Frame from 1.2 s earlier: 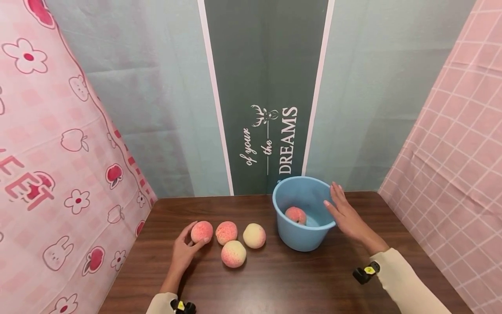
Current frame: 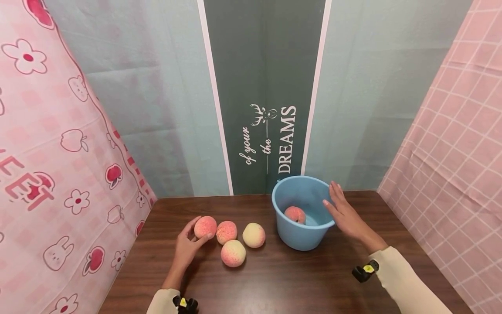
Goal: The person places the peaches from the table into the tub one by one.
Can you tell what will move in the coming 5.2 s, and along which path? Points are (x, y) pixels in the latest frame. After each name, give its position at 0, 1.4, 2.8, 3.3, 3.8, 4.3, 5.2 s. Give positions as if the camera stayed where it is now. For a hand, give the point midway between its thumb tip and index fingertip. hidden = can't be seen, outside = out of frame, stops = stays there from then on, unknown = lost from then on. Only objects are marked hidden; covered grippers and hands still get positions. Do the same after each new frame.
pink peach: (206, 228) (211, 224) (219, 218) (223, 215) (227, 215) (233, 214) (238, 213)
left hand: (208, 228) (214, 224) (221, 218) (225, 215) (230, 215) (237, 214) (242, 213)

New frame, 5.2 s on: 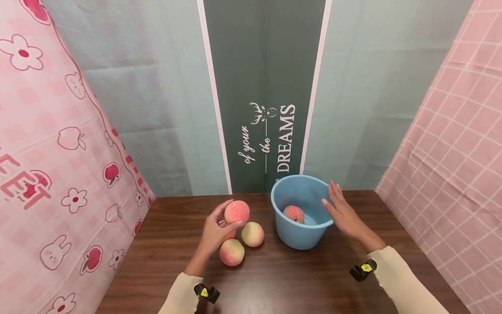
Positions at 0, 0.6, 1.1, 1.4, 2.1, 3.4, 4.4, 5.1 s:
pink peach: (237, 213) (241, 209) (248, 207) (251, 206) (255, 206) (266, 203) (275, 201) (280, 202)
left hand: (240, 213) (245, 209) (251, 207) (254, 205) (259, 206) (271, 202) (279, 200) (285, 202)

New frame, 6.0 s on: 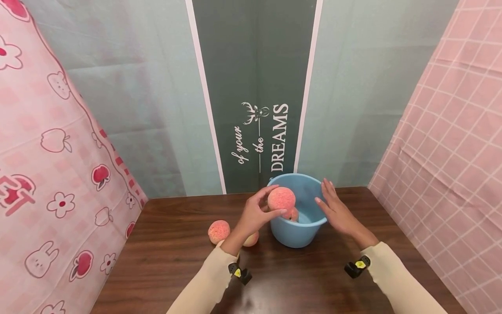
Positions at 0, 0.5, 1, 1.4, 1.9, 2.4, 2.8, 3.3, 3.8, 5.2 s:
pink peach: (282, 201) (285, 199) (289, 197) (292, 198) (293, 199) (284, 212) stops
left hand: (287, 200) (290, 198) (295, 197) (299, 197) (301, 197) (299, 201) (297, 200) (291, 199) (280, 201) (250, 215)

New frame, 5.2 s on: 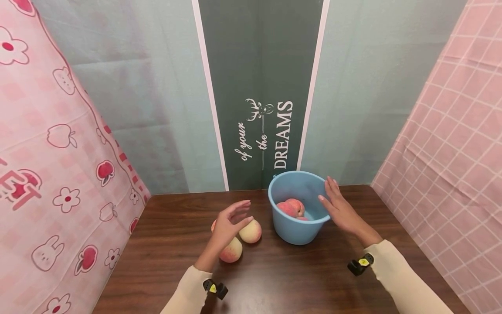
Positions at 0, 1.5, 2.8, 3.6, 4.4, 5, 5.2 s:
yellow and pink peach: (230, 249) (230, 249) (232, 252) (233, 253) (236, 240) (237, 234) (239, 229)
left hand: (254, 212) (234, 235) (237, 250) (239, 252) (240, 240) (243, 233) (245, 228)

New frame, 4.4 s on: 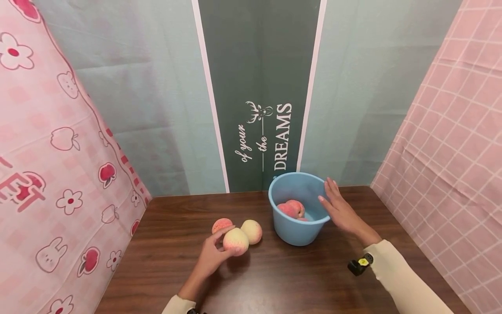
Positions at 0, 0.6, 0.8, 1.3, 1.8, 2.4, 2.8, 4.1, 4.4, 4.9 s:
yellow and pink peach: (236, 242) (237, 235) (240, 230) (248, 220) (253, 215) (264, 205) (268, 203) (285, 199) (288, 198) (294, 198)
left hand: (241, 241) (243, 235) (245, 230) (253, 218) (257, 212) (268, 202) (273, 200) (292, 196) (295, 195) (303, 196)

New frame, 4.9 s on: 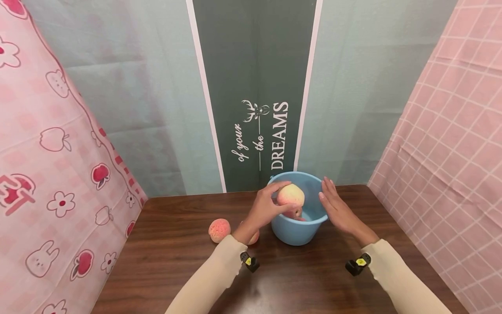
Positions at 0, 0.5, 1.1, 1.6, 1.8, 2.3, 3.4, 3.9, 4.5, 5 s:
yellow and pink peach: (291, 198) (297, 199) (308, 208) stops
left hand: (300, 196) (307, 197) (312, 197) (304, 200) (298, 205) (277, 208) (224, 225) (218, 230) (218, 234) (222, 231)

